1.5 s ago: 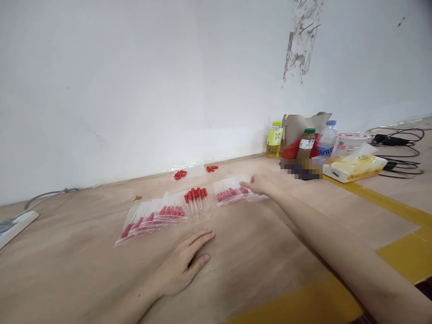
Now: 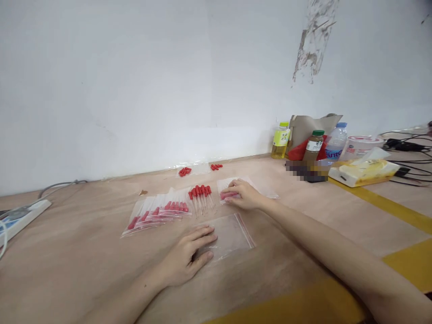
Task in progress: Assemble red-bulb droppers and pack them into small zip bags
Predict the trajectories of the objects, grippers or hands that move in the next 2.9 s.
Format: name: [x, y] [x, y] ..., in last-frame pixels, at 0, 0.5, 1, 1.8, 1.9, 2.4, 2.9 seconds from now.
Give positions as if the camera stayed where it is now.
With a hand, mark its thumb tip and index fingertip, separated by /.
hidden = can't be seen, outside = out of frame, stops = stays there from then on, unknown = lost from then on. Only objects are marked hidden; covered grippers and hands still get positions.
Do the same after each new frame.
red-bulb dropper: hidden [209, 195] [226, 199] [262, 208] [262, 210] [263, 208] [250, 222]
right hand: [226, 199]/[223, 196] [204, 187]/[207, 184] unknown

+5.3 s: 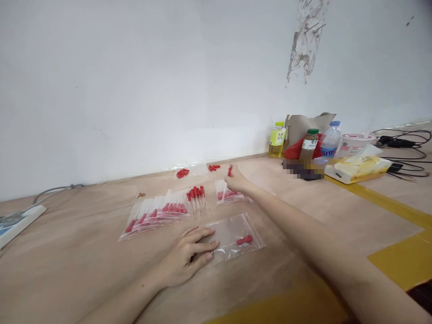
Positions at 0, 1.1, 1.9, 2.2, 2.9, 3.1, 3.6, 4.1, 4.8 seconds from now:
small clear zip bag: [233, 238] [233, 235] [235, 234] [251, 225] [240, 188] [238, 188] [238, 188] [238, 188] [244, 186]
small clear zip bag: hidden hidden hidden hidden hidden [266, 187] [268, 164] [219, 229] [221, 229]
red-bulb dropper: [236, 243] [236, 243] [239, 244] [254, 235] hidden hidden hidden hidden hidden
red-bulb dropper: [227, 182] [246, 229] [237, 241] [252, 230] hidden hidden hidden hidden hidden
left hand: [210, 257]/[220, 244] [211, 254]/[218, 230] [211, 255]/[224, 241] [209, 250]/[218, 228] [208, 253]/[218, 234] [208, 252]/[218, 234] [207, 251]/[216, 229] [205, 249]/[214, 227] [208, 257]/[220, 240]
right hand: [224, 181]/[224, 169] [256, 231]/[250, 225] [247, 225]/[252, 227] [260, 213]/[259, 216] [252, 186]/[260, 191] [265, 187]/[275, 189] [272, 167]/[271, 169] [228, 241]/[229, 234] [229, 200]/[226, 192]

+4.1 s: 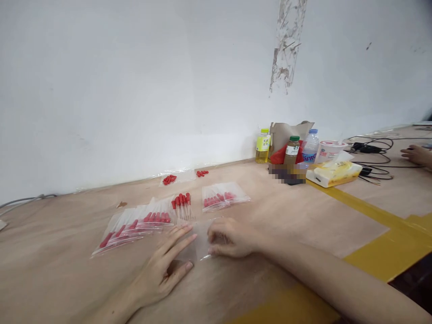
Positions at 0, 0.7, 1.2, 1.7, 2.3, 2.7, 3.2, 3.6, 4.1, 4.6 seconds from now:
small clear zip bag: [222, 194] [229, 192] [235, 193] stops
red-bulb dropper: hidden hidden hidden [192, 198] [242, 213] [238, 221] [222, 238] [219, 242] [214, 249] [217, 245]
left hand: [187, 262]/[197, 237] [190, 270]/[203, 252] [187, 264]/[202, 254] [187, 265]/[202, 255] [189, 265]/[206, 252] [190, 265]/[206, 252] [191, 264]/[207, 247] stops
right hand: [211, 252]/[213, 245] [215, 207]/[213, 199] [193, 194]/[197, 197] [192, 178]/[193, 184] [248, 197]/[251, 197] [243, 204]/[246, 206] [232, 238]/[229, 231] [229, 243]/[228, 238] [229, 247]/[226, 243] [225, 232]/[232, 233]

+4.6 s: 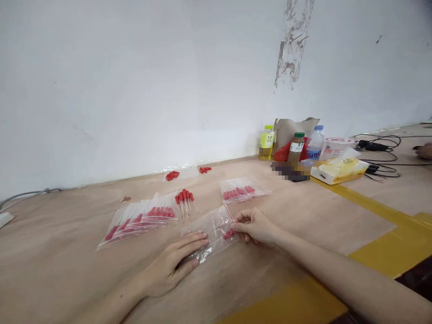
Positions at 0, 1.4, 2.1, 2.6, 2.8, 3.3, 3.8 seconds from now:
small clear zip bag: [211, 232] [216, 240] [215, 238] [213, 238] [212, 238] [217, 240] [216, 245]
red-bulb dropper: [221, 238] [219, 251] stops
red-bulb dropper: hidden hidden [233, 225] [223, 237] [220, 240] [218, 246] [218, 246]
red-bulb dropper: hidden [209, 202] [209, 202] [209, 202] [209, 202] [209, 202] [210, 191]
left hand: [196, 261]/[210, 242] [196, 263]/[209, 251] [196, 262]/[208, 239] [197, 262]/[207, 239] [197, 260]/[209, 240] [194, 260]/[208, 249] [194, 265]/[209, 251]

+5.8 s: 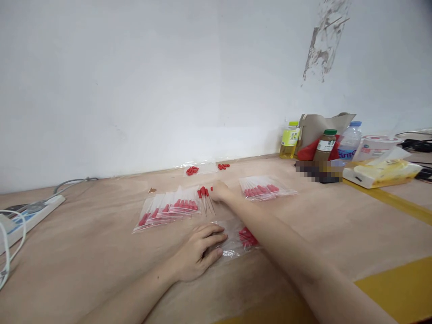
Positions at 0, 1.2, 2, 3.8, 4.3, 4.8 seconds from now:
small clear zip bag: [233, 240] [240, 235] [240, 235] [238, 238] [243, 236] [242, 234]
red-bulb dropper: [213, 194] [272, 202] [246, 226] hidden [236, 227] [236, 227]
red-bulb dropper: hidden hidden hidden hidden [273, 196] [264, 208]
left hand: [221, 251]/[231, 237] [221, 252]/[227, 227] unknown
right hand: [205, 188]/[207, 185] [274, 197]/[279, 194] [255, 223]/[251, 218] [210, 184]/[212, 182] [270, 192]/[276, 180] [264, 204]/[269, 203]

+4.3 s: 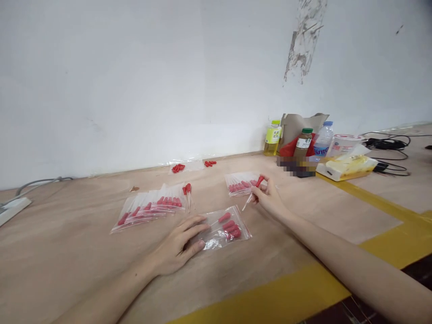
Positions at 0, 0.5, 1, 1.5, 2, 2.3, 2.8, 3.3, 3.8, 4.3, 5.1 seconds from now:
small clear zip bag: hidden hidden hidden hidden hidden hidden hidden [247, 172] [210, 233] [208, 235] [212, 230]
small clear zip bag: [221, 229] [221, 227] [219, 229] [219, 227] [227, 228] [233, 182] [222, 185] stops
red-bulb dropper: [254, 191] [246, 203] [233, 216] [219, 220] hidden hidden hidden hidden hidden hidden hidden
red-bulb dropper: hidden hidden hidden hidden hidden hidden hidden hidden hidden [193, 192] [243, 199]
right hand: [251, 186]/[258, 176] [245, 199]/[251, 198] [238, 215]/[238, 213] [234, 211]/[231, 205] [236, 210]/[239, 212] [243, 178]/[246, 178] [257, 176]/[266, 177] [253, 168]/[250, 170] [206, 215]/[210, 212] [194, 199]/[194, 194] [240, 191]/[246, 183]

